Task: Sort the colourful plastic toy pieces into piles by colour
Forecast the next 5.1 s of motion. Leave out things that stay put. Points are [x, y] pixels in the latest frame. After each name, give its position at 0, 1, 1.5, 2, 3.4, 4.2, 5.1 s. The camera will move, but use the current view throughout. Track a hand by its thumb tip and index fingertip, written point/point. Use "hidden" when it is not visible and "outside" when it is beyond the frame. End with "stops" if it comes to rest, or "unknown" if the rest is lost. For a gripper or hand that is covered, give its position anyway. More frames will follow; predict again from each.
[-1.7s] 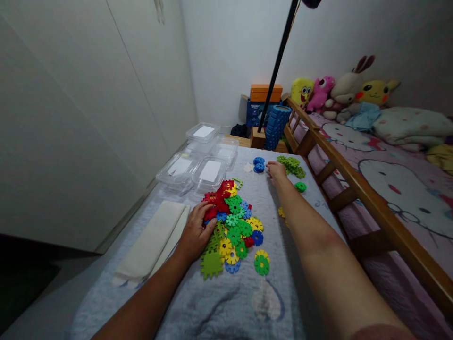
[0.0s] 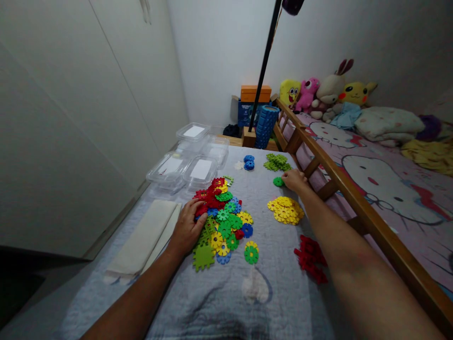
green plastic gear disc: [231, 207] [231, 207] [229, 206] [240, 204] hidden [289, 182] [289, 182]
right hand: [281, 177]/[283, 179] [258, 187]/[258, 180] [229, 207]/[229, 201] [243, 202]/[242, 201] unknown

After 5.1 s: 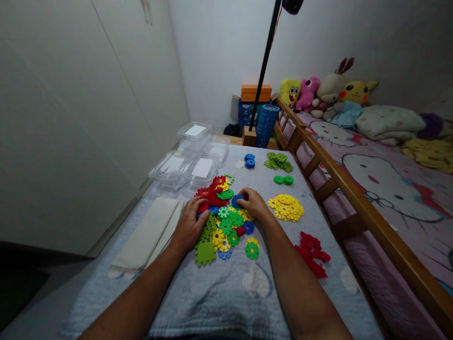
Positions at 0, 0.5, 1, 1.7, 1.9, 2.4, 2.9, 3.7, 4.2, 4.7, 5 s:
light blue plastic gear disc: [237, 200] [242, 193] [266, 172] [250, 163] [250, 163] [250, 163] [250, 163] [250, 163] hidden hidden hidden
light blue plastic gear disc: hidden [235, 201] [235, 201] [235, 201] [235, 201] [235, 201] [236, 200] [261, 168] [251, 161] stops
right hand: [237, 202]/[238, 198] [244, 191]/[244, 192] [268, 172]/[271, 169] [252, 162]/[256, 162] [254, 164]/[257, 164] [237, 194]/[237, 192] [238, 199]/[237, 197] [263, 169]/[266, 169] [251, 156]/[254, 156] unknown

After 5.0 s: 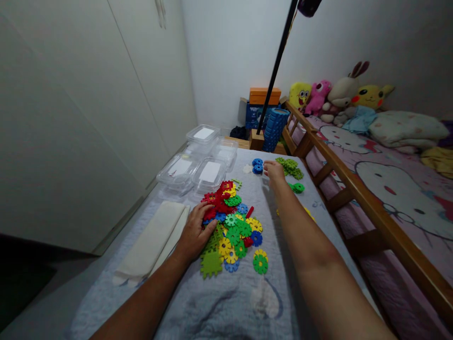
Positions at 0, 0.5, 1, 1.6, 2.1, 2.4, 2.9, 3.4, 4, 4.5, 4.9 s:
green plastic gear disc: [234, 200] [234, 200] [234, 202] [275, 186] [289, 184] stops
yellow plastic gear disc: hidden hidden hidden [254, 226] [254, 226] [254, 226] [254, 226] [254, 222] [272, 216] [304, 214] [303, 214]
olive green toothed square piece: [212, 263] [212, 263] [212, 263] [212, 263] [212, 263] [212, 263] [212, 263] [211, 264] [227, 245] [226, 250] [226, 250]
left hand: [215, 220]/[215, 208] [219, 226]/[217, 208] [221, 229]/[219, 209] [220, 227]/[219, 208] [220, 227]/[218, 208] [220, 227]/[218, 208] [220, 225]/[218, 209] [214, 269]/[210, 210] [228, 257]/[221, 208] [222, 231]/[216, 210] [221, 230]/[217, 210]
right hand: [263, 167]/[263, 164] [240, 206]/[236, 196] [238, 207]/[235, 198] [277, 185]/[276, 181] [289, 180]/[291, 180] [293, 183]/[288, 182] [257, 223]/[254, 219] [257, 224]/[255, 218] [272, 212]/[270, 210] [308, 214]/[307, 211] [310, 212]/[307, 209]

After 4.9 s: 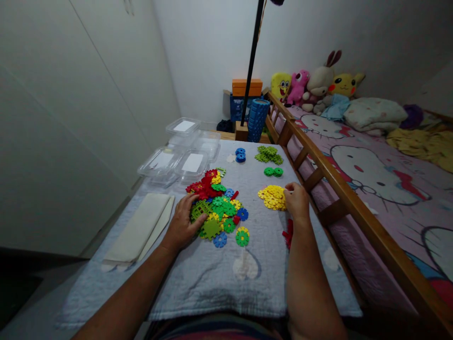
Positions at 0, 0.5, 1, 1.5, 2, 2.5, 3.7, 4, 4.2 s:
green plastic gear disc: hidden [228, 209] [230, 206] [231, 206] [243, 196] [262, 181] [267, 170] stops
left hand: [205, 213]/[200, 197] [200, 208]/[198, 195] [195, 204]/[195, 193] stops
right hand: [286, 191]/[284, 189] [234, 203]/[230, 202] [232, 208]/[231, 205] [236, 201]/[232, 201] [244, 195]/[241, 194] [264, 181]/[265, 177] [268, 168]/[265, 167] [237, 199]/[234, 197] [234, 204]/[232, 201]

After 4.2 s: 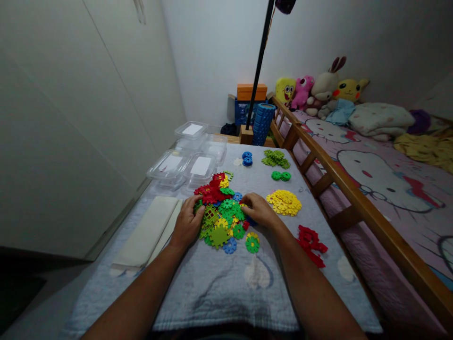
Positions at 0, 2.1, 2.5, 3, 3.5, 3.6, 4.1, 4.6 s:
green plastic gear disc: [239, 211] [286, 174] [285, 176] [285, 176] hidden hidden hidden hidden
green plastic gear disc: hidden [237, 207] [236, 206] [250, 195] [278, 172] stops
right hand: [242, 208]/[241, 206] [288, 170]/[287, 169] [239, 207]/[237, 203] [252, 192]/[252, 193] [278, 170]/[280, 171] [279, 170]/[279, 171] [281, 169]/[280, 168] [235, 203]/[235, 198]

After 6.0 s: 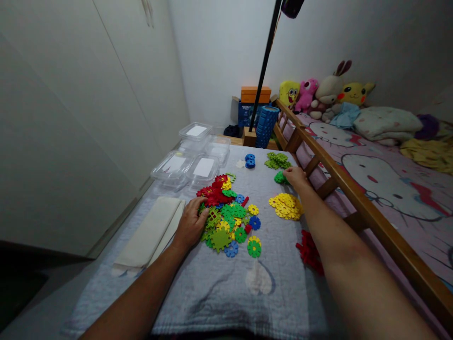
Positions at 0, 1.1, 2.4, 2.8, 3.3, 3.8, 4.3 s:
green plastic gear disc: [229, 194] [229, 193] hidden [289, 179] [289, 179] [289, 179] hidden
green plastic gear disc: hidden hidden [238, 211] [238, 211] [237, 210] [249, 204] [284, 174]
left hand: [207, 209]/[209, 202] [208, 208]/[208, 201] [208, 208]/[209, 201] [211, 215]/[210, 200] stops

